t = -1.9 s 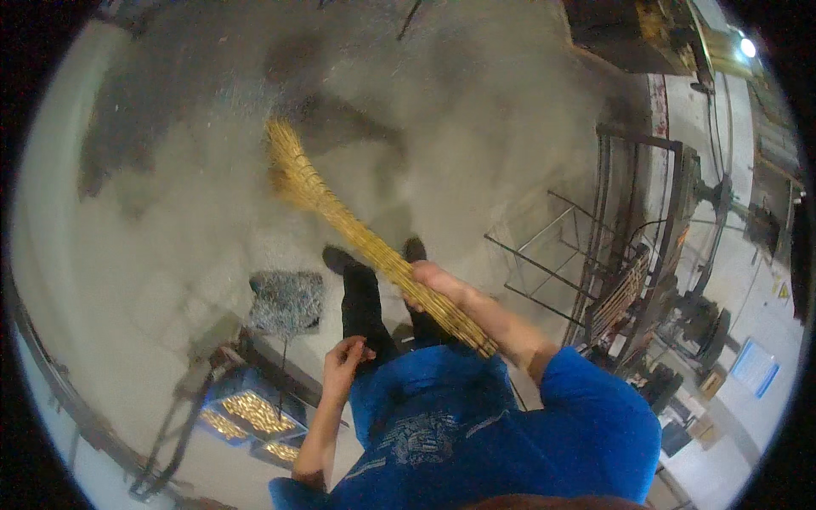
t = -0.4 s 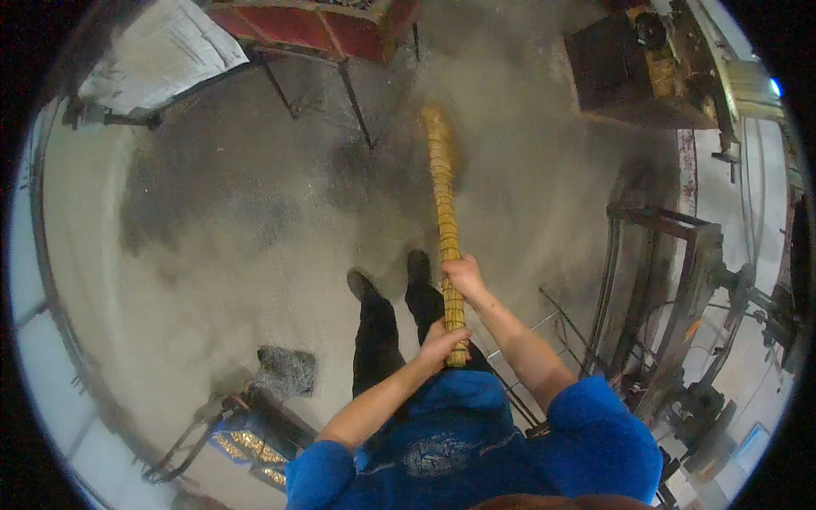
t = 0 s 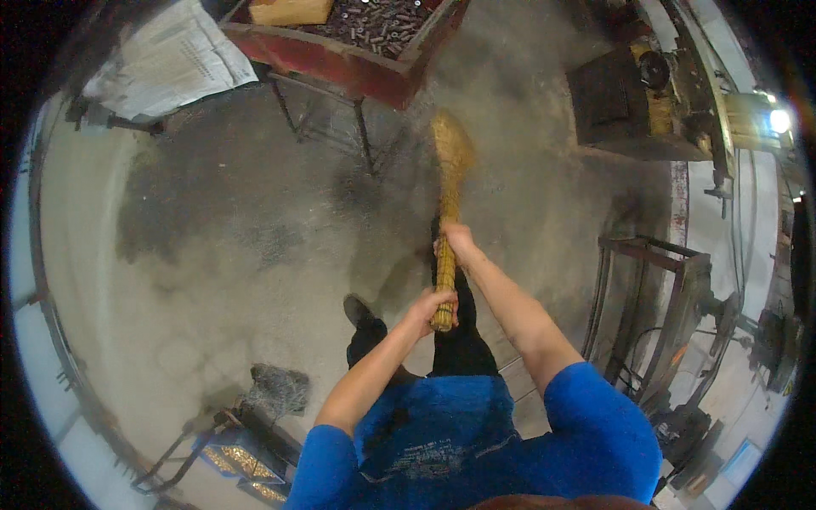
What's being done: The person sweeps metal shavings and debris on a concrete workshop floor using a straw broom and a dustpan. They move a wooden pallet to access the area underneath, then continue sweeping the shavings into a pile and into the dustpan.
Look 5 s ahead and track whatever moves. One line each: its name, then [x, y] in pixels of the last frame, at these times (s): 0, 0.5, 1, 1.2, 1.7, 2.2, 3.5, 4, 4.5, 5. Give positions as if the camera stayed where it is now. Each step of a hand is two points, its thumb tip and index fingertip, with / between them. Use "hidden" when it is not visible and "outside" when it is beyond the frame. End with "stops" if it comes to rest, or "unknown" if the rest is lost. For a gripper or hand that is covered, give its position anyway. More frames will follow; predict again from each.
straw broom: [449, 204] [432, 193] [448, 198] [397, 253] [319, 258] [405, 284] [434, 283] [565, 176] [546, 138] [436, 245]
left hand: [456, 295]/[455, 294] [479, 241]/[484, 244] [483, 266]/[487, 271] [446, 323]/[449, 324] [370, 315]/[374, 317] [462, 385]/[461, 379] [501, 353]/[502, 353] [505, 279]/[504, 280] [514, 272]/[515, 273] [522, 293]/[531, 293]
right hand: [445, 225]/[441, 228] [437, 217]/[441, 219] [445, 230]/[446, 232] [399, 282]/[403, 285] [331, 268]/[334, 272] [431, 315]/[431, 317] [463, 315]/[464, 314] [556, 198]/[557, 204] [558, 168]/[560, 172] [478, 267]/[480, 273]

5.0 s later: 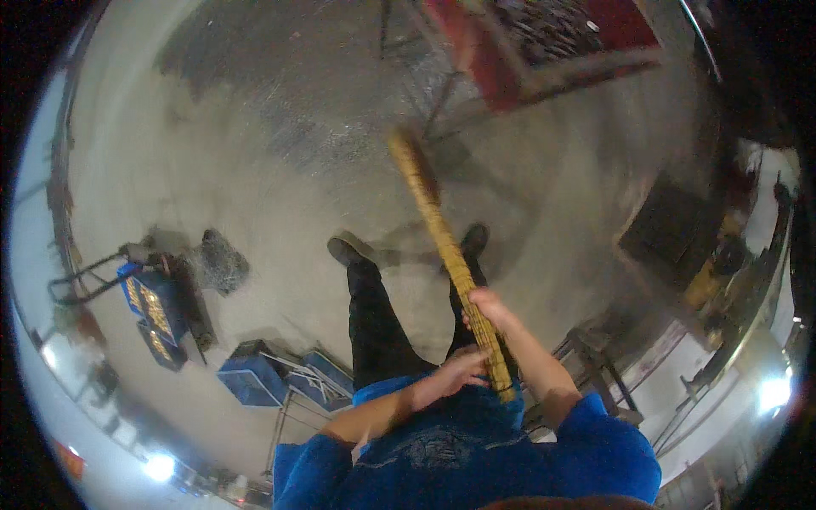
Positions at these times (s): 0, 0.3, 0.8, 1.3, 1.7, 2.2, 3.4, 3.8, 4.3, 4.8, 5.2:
straw broom: [445, 245] [363, 228] [303, 164] [321, 150] [349, 162] [410, 121] [408, 125] [423, 132] [269, 170] [260, 137] [329, 67]
left hand: [487, 348]/[493, 350] [339, 297]/[346, 301] [294, 254]/[305, 249] [268, 246]/[282, 241] [282, 260]/[288, 252] [351, 176]/[355, 171] [344, 208]/[347, 202] [341, 190]/[345, 184] [249, 310]/[241, 292] [269, 245]/[263, 238] [286, 144]/[290, 144]
right hand: [466, 292]/[464, 298] [360, 241]/[357, 244] [309, 186]/[309, 189] [306, 186]/[307, 190] [317, 201]/[316, 204] [394, 133]/[396, 135] [386, 157]/[389, 159] [395, 150]/[395, 154] [259, 220]/[260, 224] [262, 163]/[264, 167] [328, 79]/[328, 86]

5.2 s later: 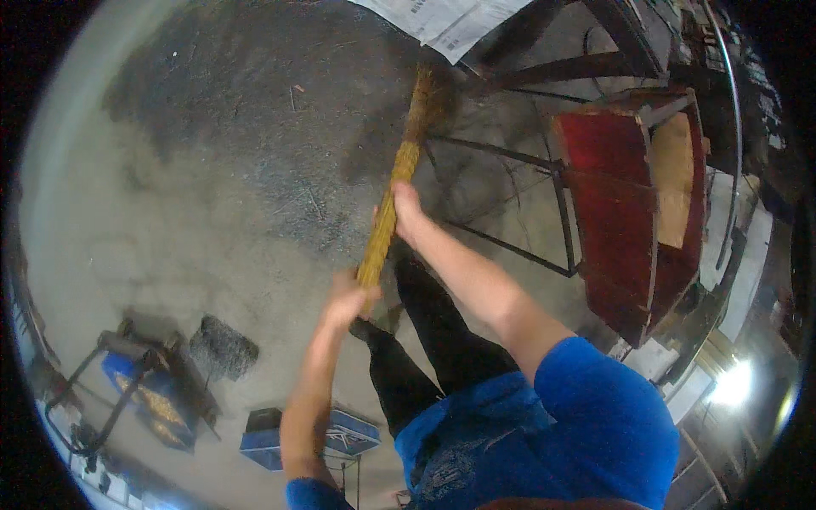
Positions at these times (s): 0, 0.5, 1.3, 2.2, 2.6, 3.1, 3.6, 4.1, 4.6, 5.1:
straw broom: [402, 176] [405, 179] [362, 326] [330, 193] [286, 254] [290, 358] [216, 316] [213, 278] [202, 350] [237, 403]
long-handled dustpan with metal shavings: [223, 349] [223, 349] [223, 349] [223, 349] [223, 349] [223, 349] [223, 349] [223, 347] [246, 392] [321, 408]
left hand: [381, 290]/[373, 281] [398, 298]/[386, 294] [490, 384]/[476, 371] [446, 393]/[444, 384] [419, 410]/[417, 402] [328, 452]/[327, 445] [203, 445]/[185, 439] [205, 443]/[209, 449] outside outside
right hand: [389, 181]/[384, 187] [393, 187]/[386, 192] [390, 333]/[379, 330] [328, 184]/[333, 188] [299, 248]/[303, 253] [288, 349]/[295, 352] [223, 317]/[229, 321] [229, 286]/[230, 287] [210, 352]/[212, 353] [232, 399]/[236, 399]

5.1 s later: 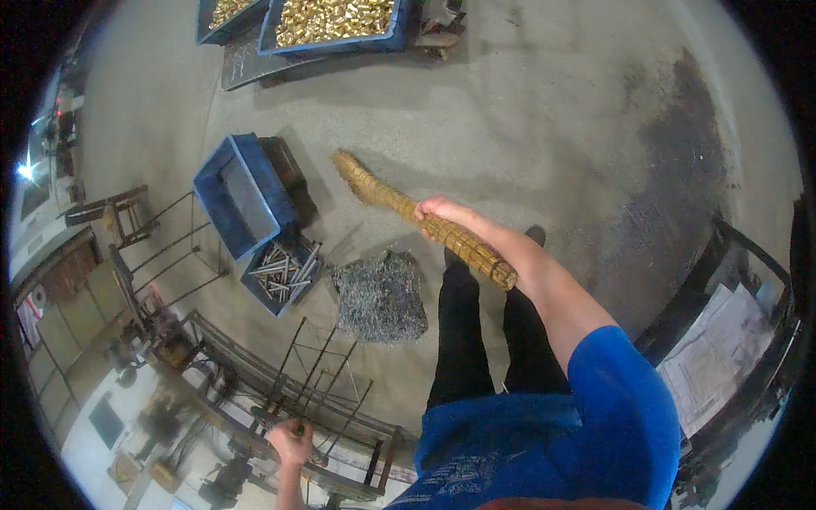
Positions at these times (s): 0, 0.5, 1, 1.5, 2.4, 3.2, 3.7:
straw broom: [414, 212] [503, 197] [597, 185] [564, 251] [580, 310] [683, 341] [530, 389]
long-handled dustpan with metal shavings: [379, 297] [390, 306] [391, 292] [392, 275] [437, 198] [545, 149] [596, 130]
left hand: [305, 421]/[298, 430] [329, 432]/[325, 440] [339, 437]/[330, 445] [309, 401]/[306, 403] [288, 350]/[271, 393] [616, 174]/[598, 192] [685, 89]/[668, 80]
right hand: [425, 206]/[425, 214] [526, 210]/[521, 218] [617, 192]/[613, 199] [572, 272]/[569, 277] [582, 328]/[581, 329] [670, 373]/[667, 370] [527, 392]/[526, 385]

